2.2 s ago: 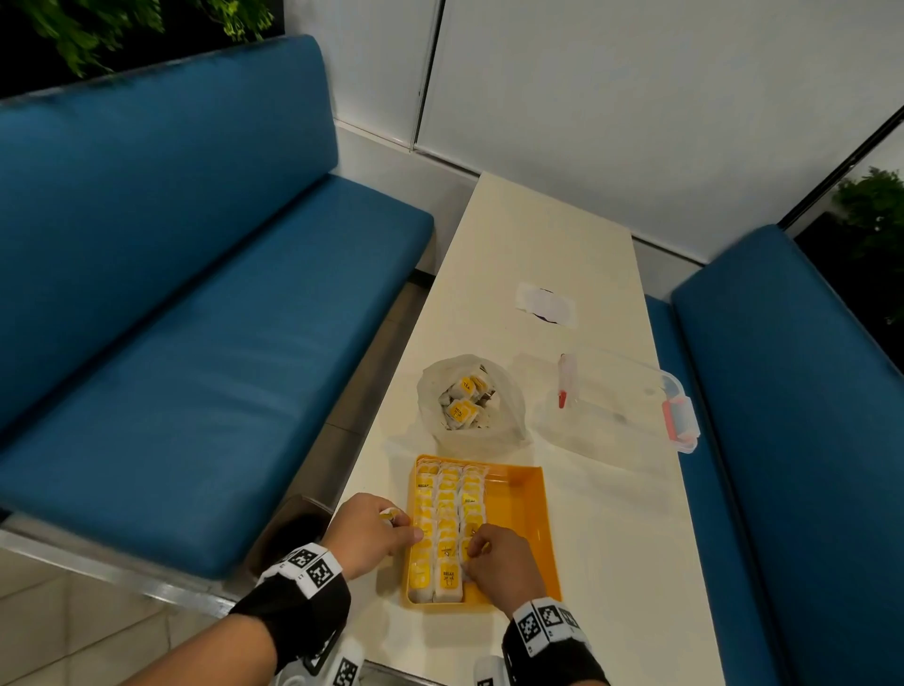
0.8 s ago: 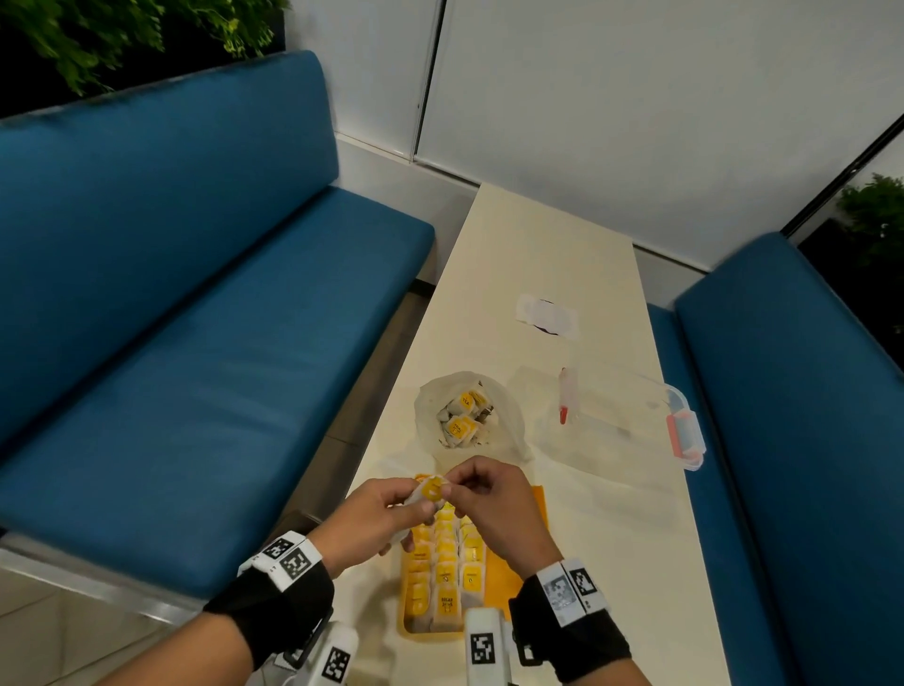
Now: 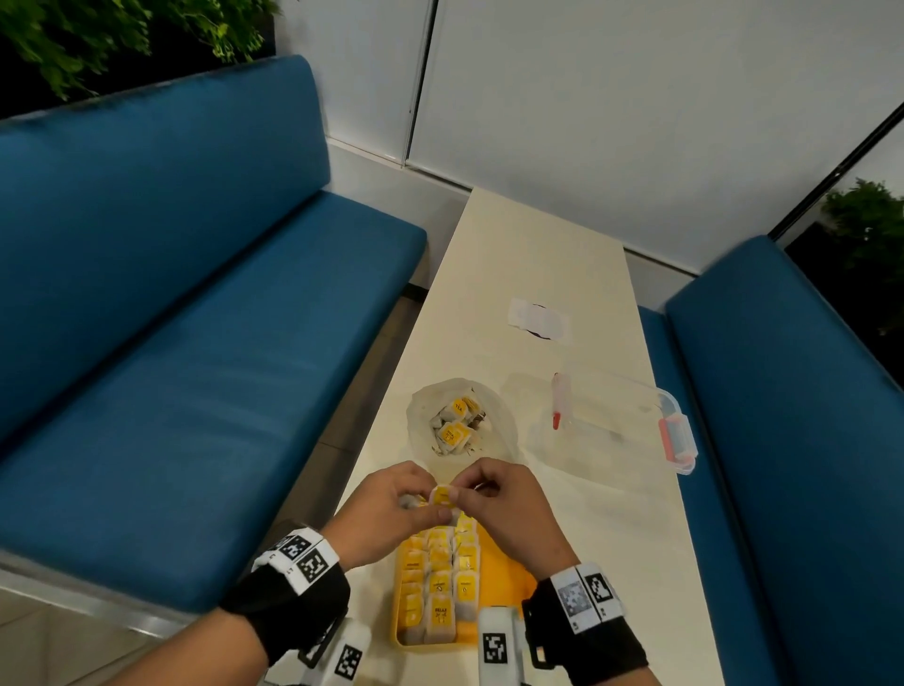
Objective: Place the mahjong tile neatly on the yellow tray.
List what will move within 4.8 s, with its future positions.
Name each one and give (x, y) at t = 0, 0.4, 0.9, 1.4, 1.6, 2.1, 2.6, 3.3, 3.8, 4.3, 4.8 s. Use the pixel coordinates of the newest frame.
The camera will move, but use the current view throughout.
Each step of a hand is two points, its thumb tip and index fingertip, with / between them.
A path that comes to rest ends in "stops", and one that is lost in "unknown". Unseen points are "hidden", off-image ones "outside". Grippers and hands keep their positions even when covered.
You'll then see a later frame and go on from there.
small handful of yellow-white tiles: hidden hidden hidden hidden hidden hidden (378, 545) (401, 549) (391, 556) (395, 536) hidden
yellow-white mahjong tile: (442, 496) (447, 499) (480, 574) (467, 602) stops
yellow-white mahjong tile: hidden hidden hidden hidden hidden hidden hidden hidden (432, 524) (434, 514) (464, 547)
left hand: (453, 513)/(447, 507) (451, 513)/(443, 517) (423, 548)/(421, 523) (416, 560)/(423, 520) (416, 560)/(422, 519) (415, 561)/(422, 521) (402, 477)/(411, 488) (421, 473)/(444, 490) (430, 519)/(433, 528) (427, 509)/(432, 504) (448, 555)/(445, 529)
right hand: (449, 490)/(454, 492) (455, 504)/(457, 506) (483, 581)/(492, 580) (475, 609)/(480, 599) (475, 608)/(486, 595) (463, 627)/(465, 608) (468, 580)/(463, 576) (422, 544)/(415, 536) (439, 517)/(443, 517) (452, 509)/(453, 507) (480, 546)/(489, 531)

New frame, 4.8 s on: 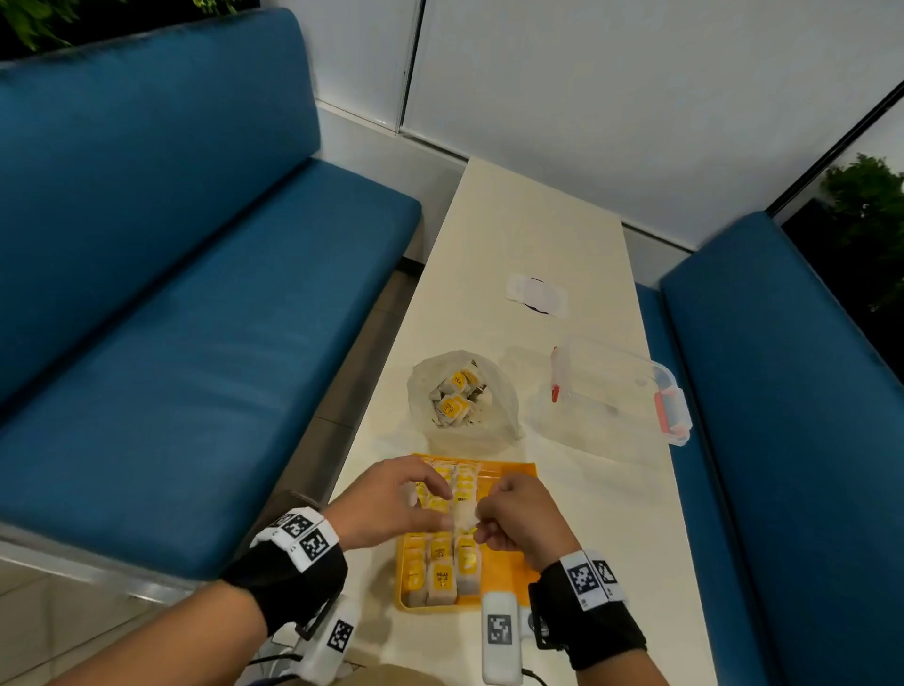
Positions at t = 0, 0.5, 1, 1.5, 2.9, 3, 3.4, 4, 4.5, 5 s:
yellow tray: (470, 535) (470, 535) (470, 535) (470, 535) (470, 535) (471, 533) (462, 543) (438, 567) (437, 571) (445, 557)
yellow-white mahjong tile: (468, 515) (464, 500) (479, 569) (465, 584) (465, 582) (465, 582) (465, 582) (465, 582) (465, 582) hidden
yellow-white mahjong tile: hidden hidden hidden hidden (437, 483) (461, 487) (491, 516) (466, 504) (467, 508) (473, 509)
left hand: (451, 522)/(447, 498) (457, 506)/(459, 505) (420, 531)/(422, 508) (427, 487)/(415, 476) (432, 458)/(434, 465) (423, 464)/(413, 460) (398, 518)/(401, 461) (382, 540)/(388, 475) (390, 529)/(389, 477) (444, 399)/(464, 392)
right hand: (481, 514)/(491, 499) (459, 513)/(464, 501) (483, 576)/(482, 569) (469, 599)/(477, 567) (459, 482)/(454, 478) (480, 486)/(471, 482) (511, 504)/(503, 509) (467, 494)/(476, 499) (471, 498)/(493, 496) (532, 413)/(525, 417)

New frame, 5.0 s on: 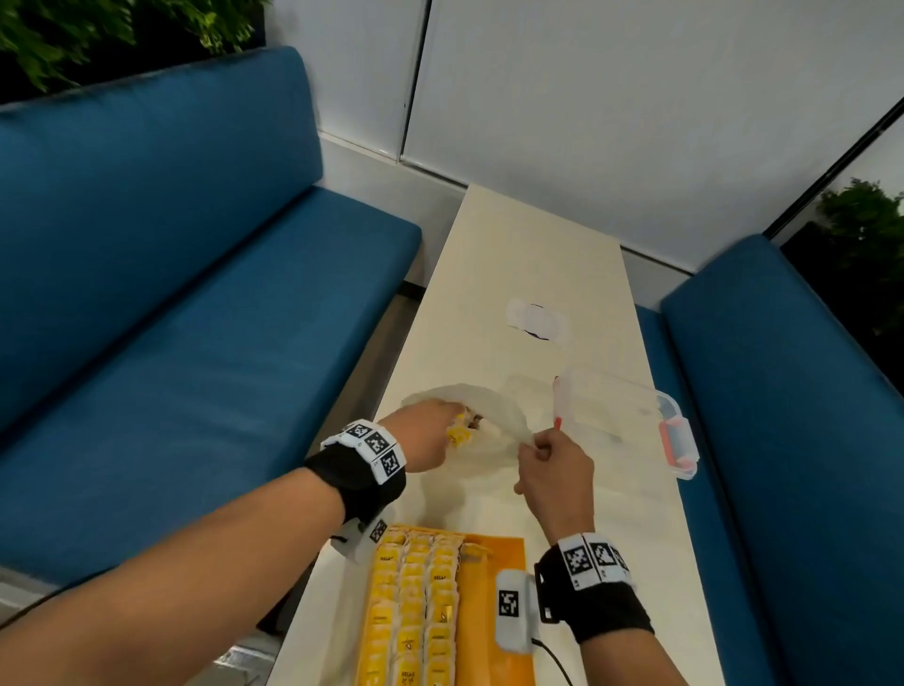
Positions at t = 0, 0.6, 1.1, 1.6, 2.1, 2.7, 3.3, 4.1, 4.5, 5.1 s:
clear plastic bag: (477, 423) (477, 424) (470, 427) (471, 431) (492, 436) (462, 433) stops
large bunch of yellow-white tiles: (460, 427) hidden hidden hidden (473, 437) (431, 457) (409, 514) (400, 532) stops
yellow-white mahjong tile: (473, 550) (473, 550) (473, 550) (473, 550) (473, 550) (473, 550) (473, 546) (473, 539) (474, 589) (468, 561)
left hand: (443, 435)/(463, 426) (443, 432)/(451, 423) (452, 438)/(446, 435) (470, 439)/(463, 439) (468, 435)/(508, 426) (440, 437)/(443, 415) (419, 476)/(433, 468) (416, 496)/(427, 485) stops
right hand: (533, 450)/(526, 454) (519, 436)/(513, 444) (518, 441)/(512, 449) (524, 450)/(515, 458) (550, 451)/(544, 456) (504, 463)/(519, 443) (421, 524)/(427, 501) (487, 530)/(480, 526) (496, 577)/(483, 584) (492, 549)/(486, 558)

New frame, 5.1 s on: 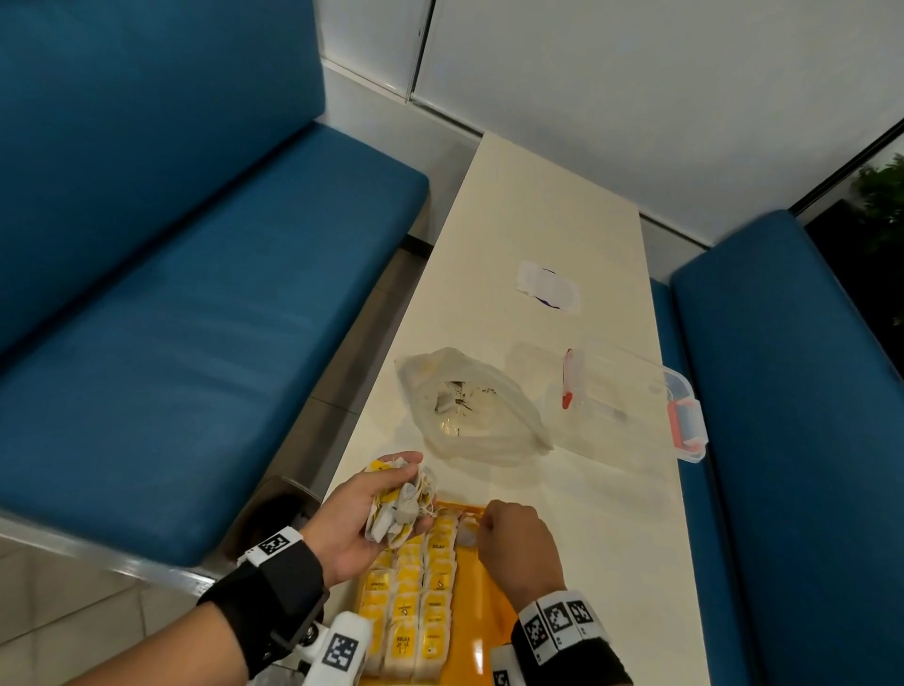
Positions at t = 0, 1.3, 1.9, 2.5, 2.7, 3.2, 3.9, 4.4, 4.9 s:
large bunch of yellow-white tiles: (400, 504) (418, 527) (406, 521) (401, 524) (402, 524) (402, 526) (405, 535) (410, 531) (413, 525)
yellow-white mahjong tile: hidden (430, 480) (491, 483) (473, 558) (471, 543) (464, 536) hidden hidden (470, 528)
left hand: (419, 469)/(430, 460) (420, 441)/(457, 497) (409, 450)/(444, 489) (407, 456)/(442, 492) (407, 455)/(442, 492) (402, 455)/(439, 495) (417, 450)/(456, 509) (422, 453)/(458, 507) (412, 450)/(448, 499)
right hand: (493, 523)/(485, 530) (439, 474)/(439, 469) (504, 480)/(510, 482) (494, 559)/(477, 548) (487, 549)/(478, 538) (486, 538)/(482, 533) (427, 519)/(412, 495) (433, 505)/(425, 504) (480, 470)/(482, 463)

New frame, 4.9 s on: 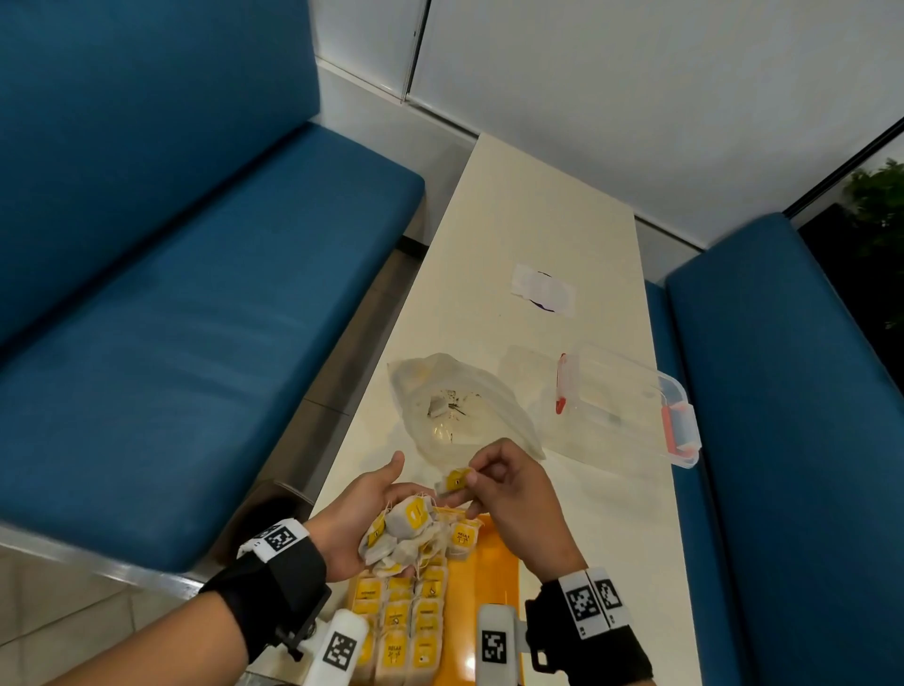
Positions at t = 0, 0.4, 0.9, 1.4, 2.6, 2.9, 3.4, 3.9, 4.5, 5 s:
yellow-white mahjong tile: (453, 482) (483, 521) (458, 554) (457, 545) (460, 550) (460, 551) (460, 551) (460, 551) hidden hidden
yellow-white mahjong tile: hidden hidden hidden hidden (428, 534) (433, 525) (457, 499) (458, 478) (462, 575) (456, 568)
left hand: (404, 457)/(440, 507) (401, 456)/(440, 508) (402, 457)/(440, 510) (398, 458)/(437, 510) (417, 468)/(448, 520) (429, 471)/(452, 517) (448, 494)/(454, 509) (441, 485)/(453, 496) (423, 472)/(438, 499) (418, 468)/(438, 500)
right hand: (471, 477)/(473, 471) (498, 520)/(496, 518) (472, 563)/(467, 555) (464, 559)/(466, 543) (431, 525)/(419, 522) (444, 512)/(436, 504) (455, 497)/(439, 494) (463, 483)/(466, 485) (487, 565)/(472, 563) (473, 559)/(464, 556)

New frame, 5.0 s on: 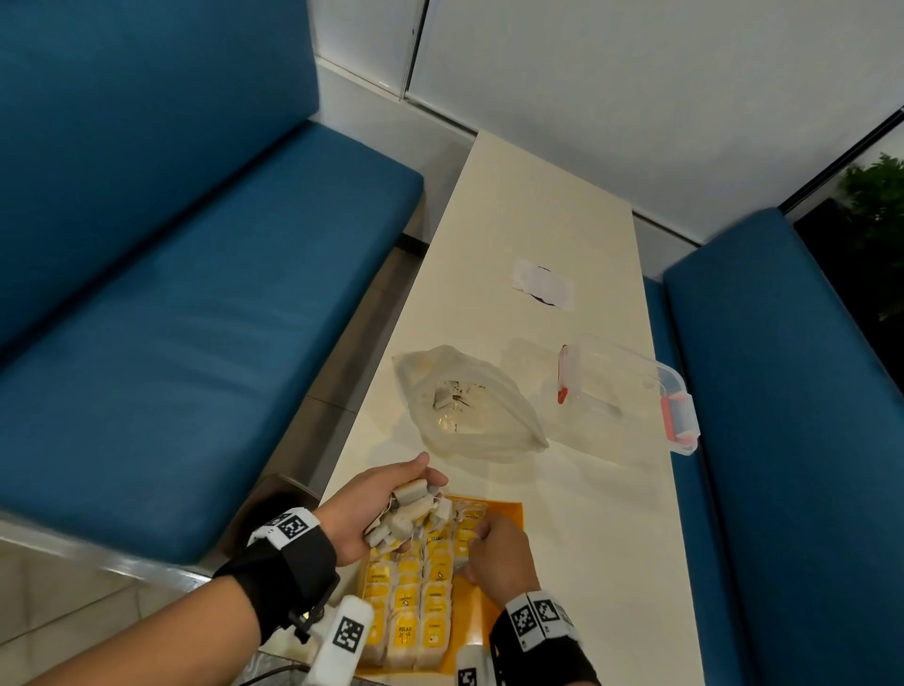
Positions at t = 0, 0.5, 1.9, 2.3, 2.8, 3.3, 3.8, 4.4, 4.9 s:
yellow-white mahjong tile: hidden hidden (421, 502) (429, 503) (482, 477) (474, 564) (464, 560) stops
left hand: (425, 454)/(445, 485) (403, 440)/(446, 470) (422, 446)/(454, 485) (421, 445)/(464, 485) (412, 448)/(444, 497) (405, 452)/(439, 500) (402, 447)/(439, 497) (409, 446)/(445, 495) (417, 449)/(446, 494)
right hand: (480, 544)/(471, 540) (483, 517)/(479, 516) (436, 502)/(426, 474) (434, 518)/(418, 483) (482, 492)/(485, 480) (493, 571)/(476, 560) (466, 557)/(460, 544) (449, 538)/(439, 520) (450, 492)/(456, 492)

